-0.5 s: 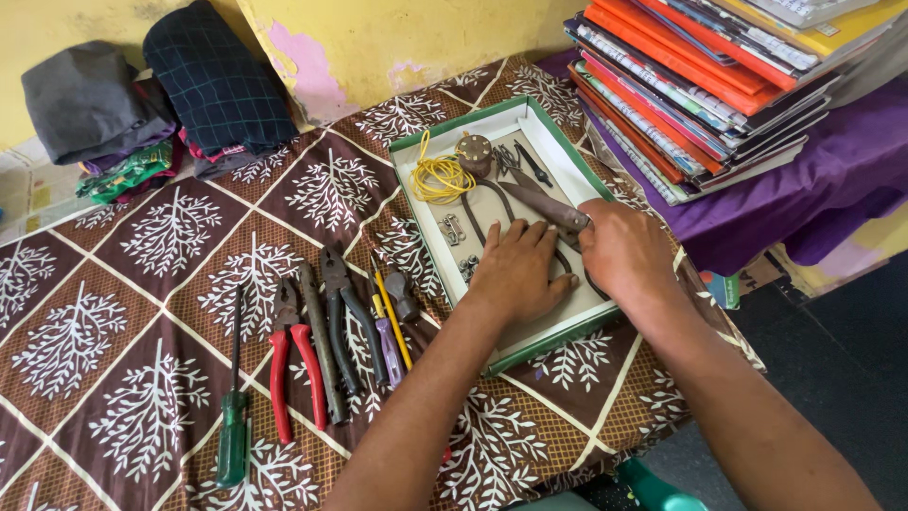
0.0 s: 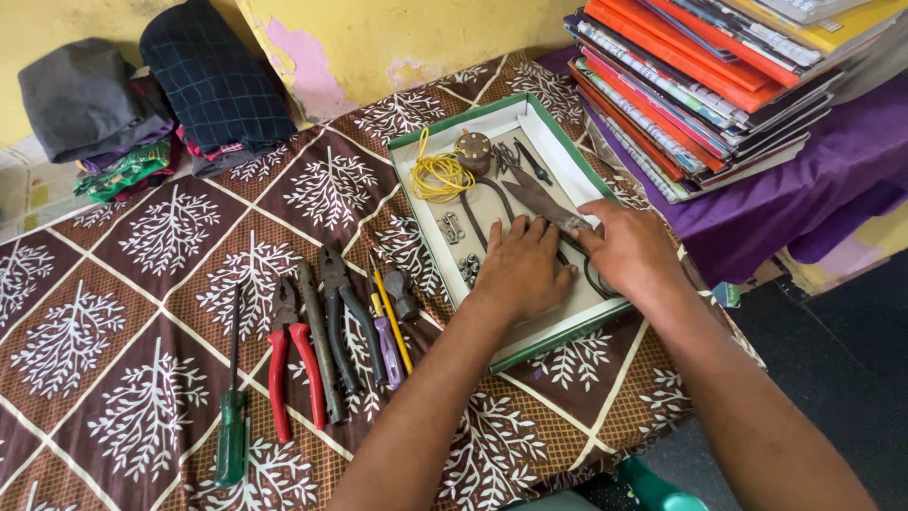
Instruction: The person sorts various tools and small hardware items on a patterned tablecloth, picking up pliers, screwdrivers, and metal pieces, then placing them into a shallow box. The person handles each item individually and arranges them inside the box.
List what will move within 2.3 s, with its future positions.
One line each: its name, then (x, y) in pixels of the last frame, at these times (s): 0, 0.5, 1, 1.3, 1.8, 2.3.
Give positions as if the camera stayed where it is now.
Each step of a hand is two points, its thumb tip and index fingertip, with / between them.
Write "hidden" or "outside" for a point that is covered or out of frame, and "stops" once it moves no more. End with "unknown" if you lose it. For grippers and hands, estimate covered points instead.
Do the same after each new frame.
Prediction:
right hand: (582, 230)/(585, 207) (586, 223)/(591, 202) (578, 238)/(583, 216) (578, 239)/(582, 220) (582, 238)/(591, 224) (569, 245)/(583, 230)

